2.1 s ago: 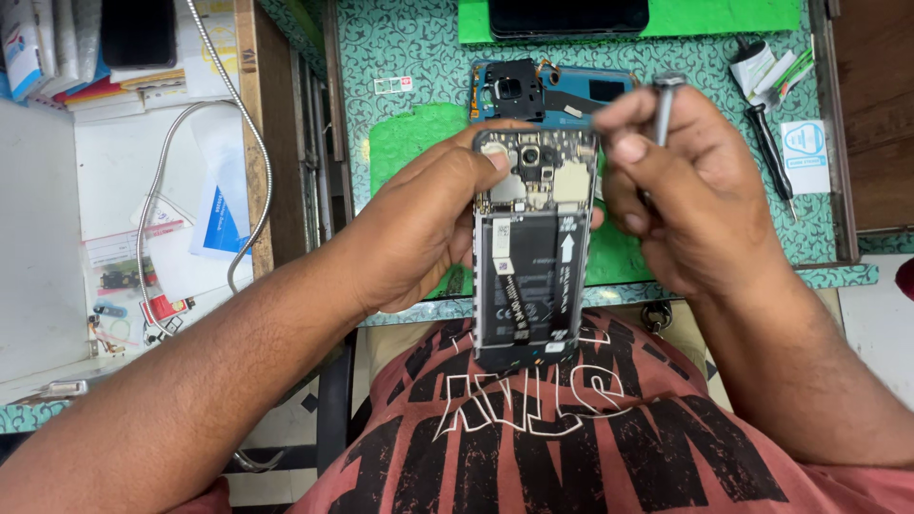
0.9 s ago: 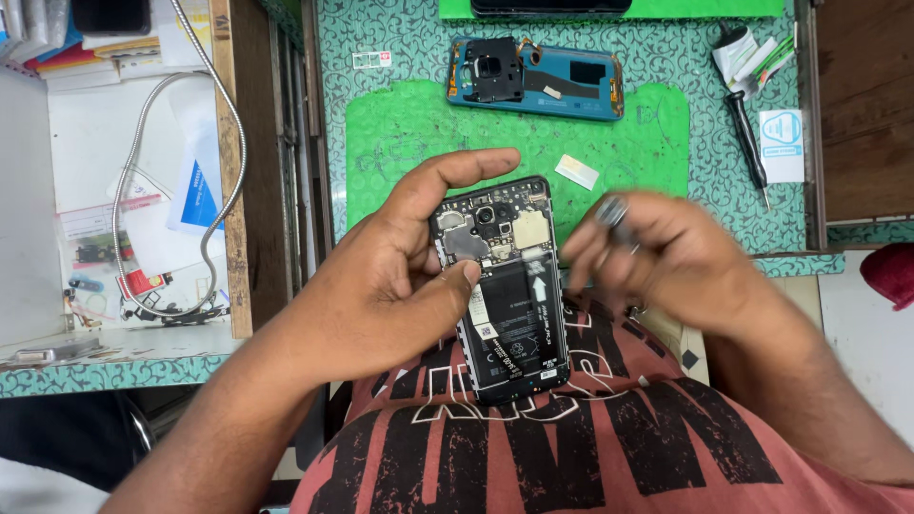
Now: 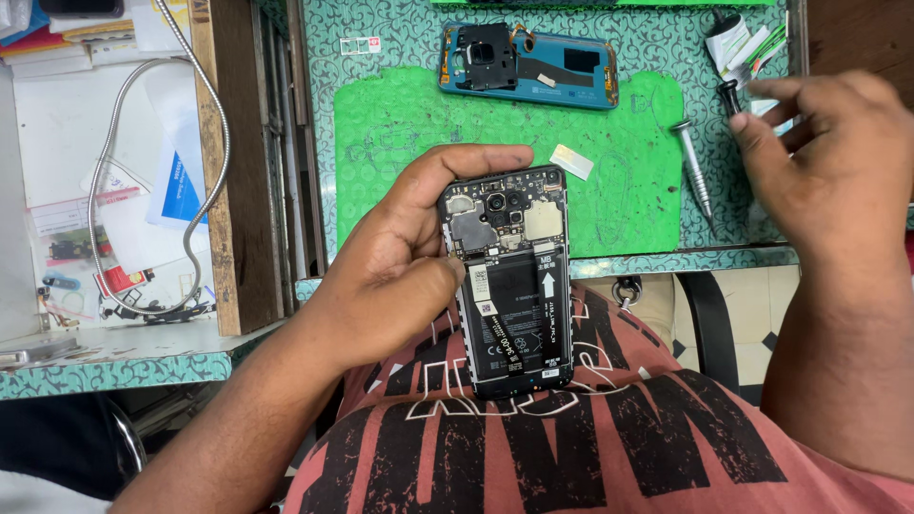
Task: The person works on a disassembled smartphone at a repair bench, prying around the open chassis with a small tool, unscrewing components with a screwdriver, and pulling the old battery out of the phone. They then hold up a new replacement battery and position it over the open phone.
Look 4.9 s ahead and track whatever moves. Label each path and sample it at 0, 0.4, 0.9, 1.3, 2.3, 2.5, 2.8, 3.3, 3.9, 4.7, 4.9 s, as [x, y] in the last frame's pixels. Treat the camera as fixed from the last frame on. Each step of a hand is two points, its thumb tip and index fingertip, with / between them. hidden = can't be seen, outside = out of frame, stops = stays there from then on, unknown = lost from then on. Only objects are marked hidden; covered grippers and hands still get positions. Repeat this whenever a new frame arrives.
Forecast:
opened smartphone chassis with battery: [511, 283] [510, 281] [506, 283] [503, 284] [509, 280] [509, 278] [512, 278] [518, 277] [519, 275] [530, 280] [523, 281]
silver precision screwdriver: [695, 174] [716, 160] [715, 160] [768, 173] [730, 171] [727, 181] [727, 183] [698, 145] [731, 204] [711, 114] [799, 94]
phone motherboard with cameras: [506, 214] [503, 214] [496, 216] [492, 215] [506, 223] [506, 221] [509, 220] [516, 220] [518, 222] [531, 224] [518, 225]
left hand: [445, 275]/[509, 157] [471, 276]/[513, 157] [473, 246]/[503, 170] [429, 173]/[494, 175] [418, 166]/[556, 166] [421, 164]/[555, 163] [429, 171]/[555, 167] [442, 166]/[564, 164] [448, 172]/[560, 171] [462, 173]/[566, 179] [448, 172]/[555, 177]
right hand: [730, 126]/[750, 99] [740, 133]/[750, 121] [712, 151]/[724, 134] [765, 127]/[751, 137] [692, 187]/[674, 165] [679, 194]/[674, 170] [673, 190]/[667, 169] [675, 149]/[651, 159] [662, 202]/[667, 174] [685, 118]/[667, 137] [711, 114]/[707, 132]

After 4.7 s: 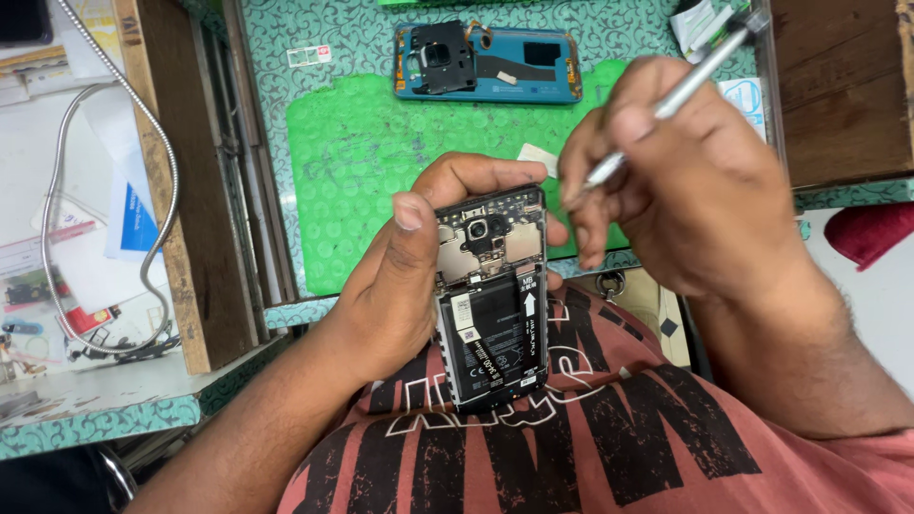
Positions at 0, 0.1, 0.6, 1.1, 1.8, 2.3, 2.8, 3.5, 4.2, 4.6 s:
opened smartphone chassis with battery: [491, 297] [485, 299] [470, 302] [479, 274] [498, 170] [478, 188] [483, 200] [474, 199] [437, 212] [441, 217]
silver precision screwdriver: [665, 109] [754, 82] [676, 145] [671, 147] stops
metal tweezers: hidden hidden hidden hidden hidden hidden outside outside [652, 74] [653, 92]
phone motherboard with cameras: [488, 238] [475, 241] [451, 240] [447, 192] [466, 103] [440, 123] [455, 153] [438, 130] [410, 121] [420, 153]
left hand: [400, 199]/[527, 184] [385, 200]/[515, 183] [366, 188]/[496, 173] [359, 144]/[479, 99] outside outside unknown
right hand: [639, 115]/[624, 135] [666, 109]/[665, 127] [658, 175]/[691, 182] [630, 186]/[601, 176] [524, 214]/[498, 169] [513, 223]/[489, 177] [517, 242]/[482, 202] [520, 259]/[489, 211] [626, 122]/[664, 111] [625, 108]/[659, 63]

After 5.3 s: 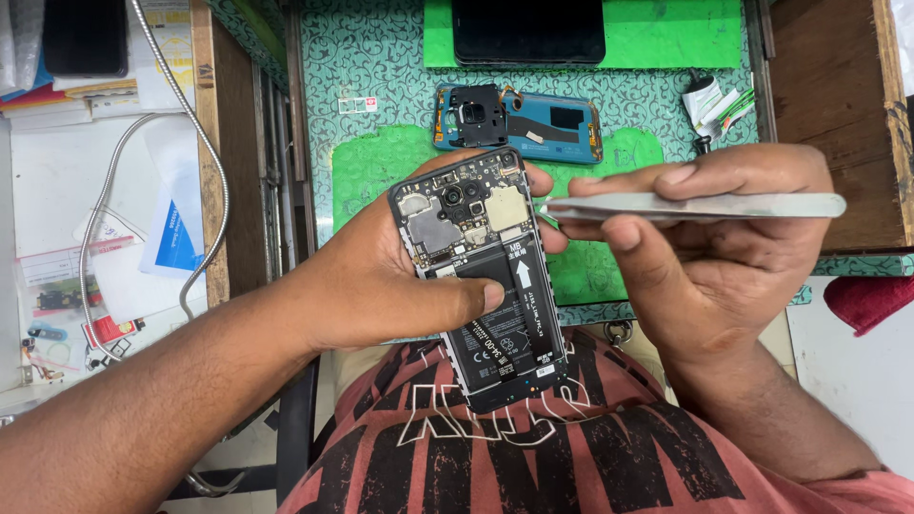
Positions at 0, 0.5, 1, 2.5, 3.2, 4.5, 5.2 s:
opened smartphone chassis with battery: [480, 278] [482, 284] [472, 307] [475, 315] [483, 311] [494, 312] [498, 309]
metal tweezers: [693, 207] [686, 194] [685, 222] [694, 230] [652, 314] [693, 306] [688, 228]
phone motherboard with cameras: [463, 207] [471, 219] [469, 229] [475, 247] [471, 245] [486, 252] [491, 250]
left hand: [485, 297]/[528, 173] [487, 304]/[534, 180] [511, 295]/[524, 227] [520, 303]/[524, 245] [517, 301]/[539, 176] [534, 311]/[576, 189] [539, 314]/[583, 183]
right hand: [622, 211]/[683, 182] [625, 203]/[679, 167] [602, 228]/[671, 188] [622, 243]/[680, 222] [577, 289]/[635, 265] [601, 296]/[646, 253] [660, 235]/[692, 211]

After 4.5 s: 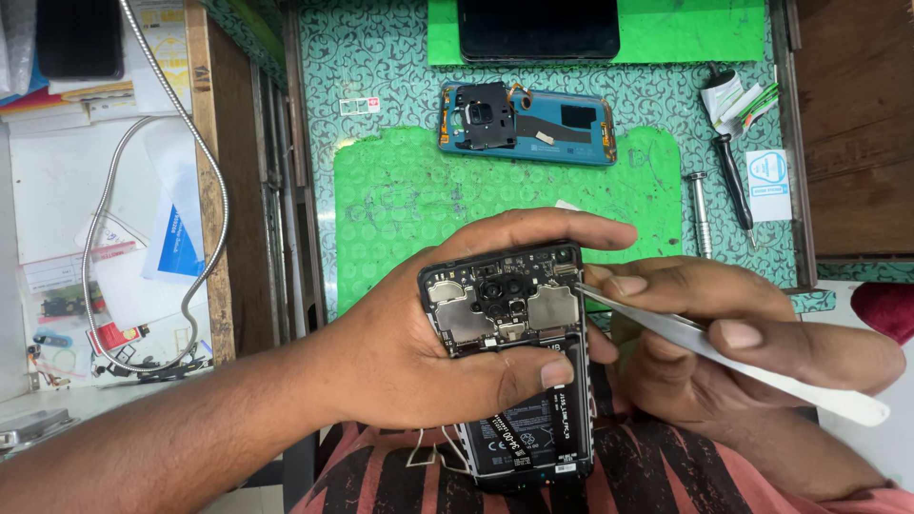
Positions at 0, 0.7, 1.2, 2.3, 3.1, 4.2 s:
opened smartphone chassis with battery: [514, 367] [519, 365] [523, 363] [512, 330] [506, 322] [508, 329]
metal tweezers: [731, 357] [726, 269] [685, 245] [656, 272] [715, 336] [702, 331]
phone motherboard with cameras: [504, 298] [511, 297] [532, 297] [506, 261] [536, 312] [529, 296]
left hand: [559, 368]/[605, 230] [565, 375]/[612, 224] [449, 204]/[592, 212] [462, 183]/[573, 195] [447, 157]/[584, 187] [470, 191]/[579, 236]
right hand: [627, 337]/[678, 295] [695, 278]/[729, 247] [692, 268]/[686, 246] [576, 291]/[582, 227] [597, 306]/[624, 300] [591, 307]/[607, 295]

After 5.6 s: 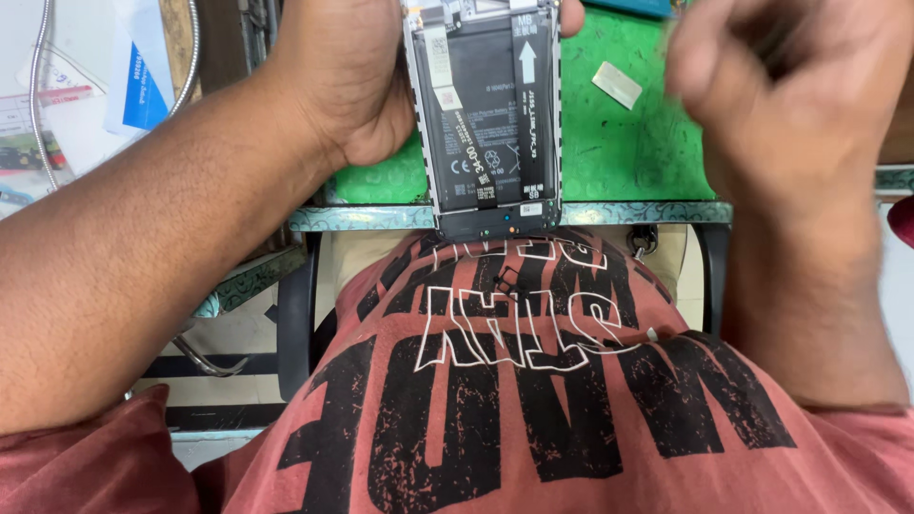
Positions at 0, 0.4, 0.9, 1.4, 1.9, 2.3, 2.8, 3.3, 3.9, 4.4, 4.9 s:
opened smartphone chassis with battery: [486, 93] [443, 48] [463, 63] [528, 169] [524, 158] [514, 149] [510, 146] [508, 141] [507, 141] [516, 160] [532, 176]
metal tweezers: hidden [561, 291] outside [726, 51] [719, 47] [775, 66] [707, 232] [685, 254] [674, 267] [748, 207] [808, 71]
phone motherboard with cameras: hidden hidden outside [542, 66] [534, 59] [570, 59] [570, 136] [578, 147] [570, 154] [583, 129] [627, 17]
small black camera bracket: [506, 280] [495, 280] [578, 42] stops
right hand: [652, 69]/[655, 66] [547, 294]/[516, 284] outside/[638, 10] [588, 111]/outside [593, 104]/[642, 78] [629, 91]/[665, 42] [644, 128]/[656, 140] [623, 156]/[667, 171] [613, 170]/[657, 184] [637, 125]/[684, 129] [671, 88]/[716, 88]

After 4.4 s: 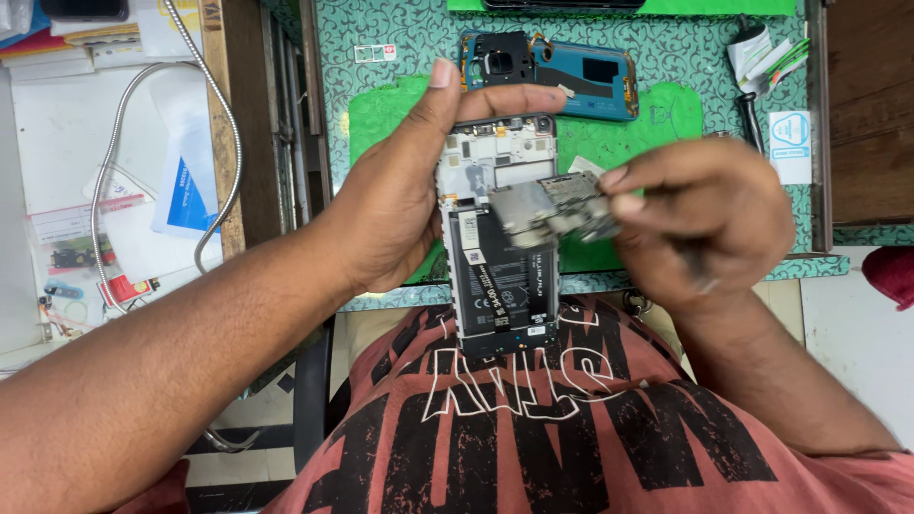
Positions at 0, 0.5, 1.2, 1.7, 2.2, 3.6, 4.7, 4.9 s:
opened smartphone chassis with battery: [500, 238] [514, 250] [516, 261] [519, 269] [518, 270] [529, 276] stops
metal tweezers: [695, 266] [721, 159] [703, 177] [665, 168] [657, 164] [638, 192] [633, 204] [633, 206]
phone motherboard with cameras: [554, 208] [578, 125] [558, 151] [530, 202] [529, 198] [540, 210] stops
left hand: [441, 50]/[559, 99] [461, 63]/[558, 107] [475, 94]/[568, 137] [493, 104]/[570, 150] [489, 102]/[566, 145] [516, 214]/[539, 186] [487, 231]/[531, 180] [485, 248]/[533, 178]
right hand: [597, 204]/[633, 206] [619, 174]/[656, 172] [602, 201]/[636, 191] [602, 214]/[611, 196] [588, 205]/[605, 193] [567, 222]/[568, 185] [576, 227]/[561, 181] [573, 227]/[558, 181]

